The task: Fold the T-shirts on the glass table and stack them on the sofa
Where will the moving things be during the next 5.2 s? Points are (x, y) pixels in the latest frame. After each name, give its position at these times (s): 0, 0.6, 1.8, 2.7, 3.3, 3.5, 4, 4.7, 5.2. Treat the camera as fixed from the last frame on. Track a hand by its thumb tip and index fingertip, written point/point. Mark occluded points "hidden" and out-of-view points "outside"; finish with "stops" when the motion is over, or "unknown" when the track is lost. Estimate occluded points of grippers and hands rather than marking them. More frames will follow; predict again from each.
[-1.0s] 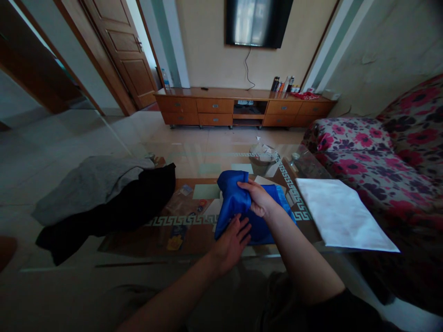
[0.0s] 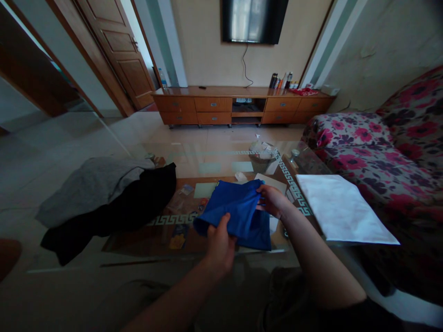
blue T-shirt: (234, 212) (239, 216) (246, 225) (252, 223) (247, 206) (253, 205) (239, 180) (234, 221) (235, 222)
left hand: (231, 214)/(225, 211) (262, 244)/(255, 242) (249, 240)/(246, 225) (229, 203)/(227, 197) (215, 191)/(216, 189) (210, 193)/(211, 197) (202, 186)/(204, 180) (217, 245)/(213, 249) (231, 205)/(221, 190)
right hand: (257, 192)/(257, 191) (263, 196)/(266, 195) (262, 201)/(262, 194) (279, 200)/(273, 188) (281, 196)/(279, 190) (292, 191)/(290, 187) (276, 180)/(276, 171) (257, 239)/(260, 236) (240, 203)/(246, 189)

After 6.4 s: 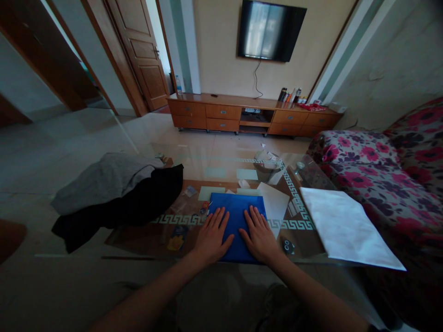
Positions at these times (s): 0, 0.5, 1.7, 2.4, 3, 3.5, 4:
blue T-shirt: (236, 227) (236, 227) (239, 230) (243, 233) (245, 233) (244, 235) (282, 222)
left hand: (232, 235)/(230, 214) (237, 247)/(236, 221) (248, 260)/(262, 245) (249, 273)/(264, 250) (249, 290)/(264, 269) (256, 304)/(267, 289) outside/(254, 329)
right hand: (241, 231)/(245, 212) (238, 233)/(239, 216) (255, 221)/(252, 223) (264, 234)/(256, 214) (271, 229)/(263, 208) (267, 233)/(259, 212) (300, 215)/(293, 188)

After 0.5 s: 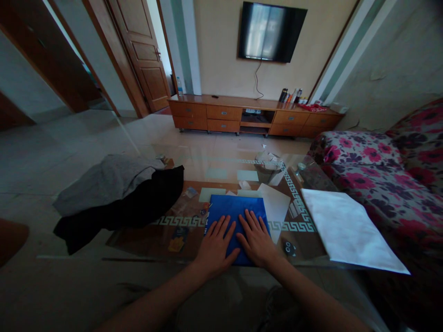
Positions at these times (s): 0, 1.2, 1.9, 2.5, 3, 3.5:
blue T-shirt: (237, 229) (240, 231) (244, 234) (246, 235) (245, 236) (283, 225)
left hand: (238, 249)/(236, 222) (249, 262)/(263, 248) (250, 276)/(265, 252) (250, 293)/(265, 272) (257, 307)/(268, 292) outside
right hand: (239, 235)/(240, 217) (256, 223)/(253, 225) (265, 236)/(257, 216) (273, 231)/(265, 209) (269, 235)/(260, 213) (301, 217)/(294, 190)

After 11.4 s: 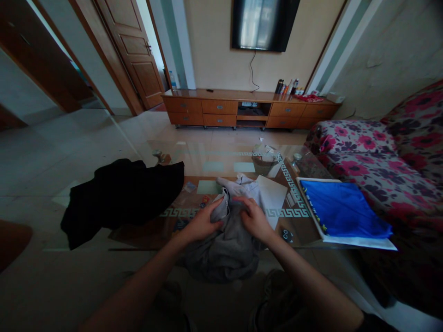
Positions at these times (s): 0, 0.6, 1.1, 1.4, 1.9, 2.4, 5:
gray T-shirt: (227, 232) (231, 231) (230, 232) (224, 221) (231, 238) (234, 240) (226, 204)
left hand: (224, 224)/(226, 199) (222, 213)/(224, 199) (221, 223)/(222, 201) (197, 192)/(191, 178) (219, 211)/(223, 194) (213, 248)/(224, 224) unknown
right hand: (244, 214)/(234, 199) (257, 201)/(249, 194) (253, 200)/(247, 194) (270, 199)/(262, 199) (239, 218)/(239, 196) (249, 214)/(256, 223) outside

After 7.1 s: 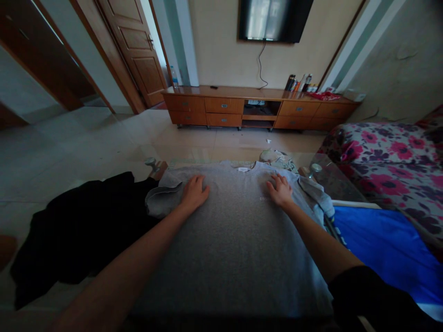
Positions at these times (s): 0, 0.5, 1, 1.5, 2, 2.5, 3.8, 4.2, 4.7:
gray T-shirt: (237, 235) (235, 240) (236, 239) (240, 240) (244, 240) (246, 242) (254, 252) (251, 251) (258, 245)
left hand: (208, 186)/(206, 177) (165, 202)/(152, 189) (164, 197)/(161, 192) (188, 192)/(187, 189) (205, 209)/(206, 205) (187, 217)/(175, 194) (179, 236)/(178, 237) (191, 238)/(189, 219) (188, 236)/(184, 216)
right hand: (268, 183)/(271, 177) (271, 217)/(269, 207) (277, 235)/(273, 223) (269, 235)/(262, 227) (266, 239)/(260, 231) (263, 251)/(259, 230) (273, 277)/(272, 261) (236, 233)/(238, 219) (179, 188)/(188, 190)

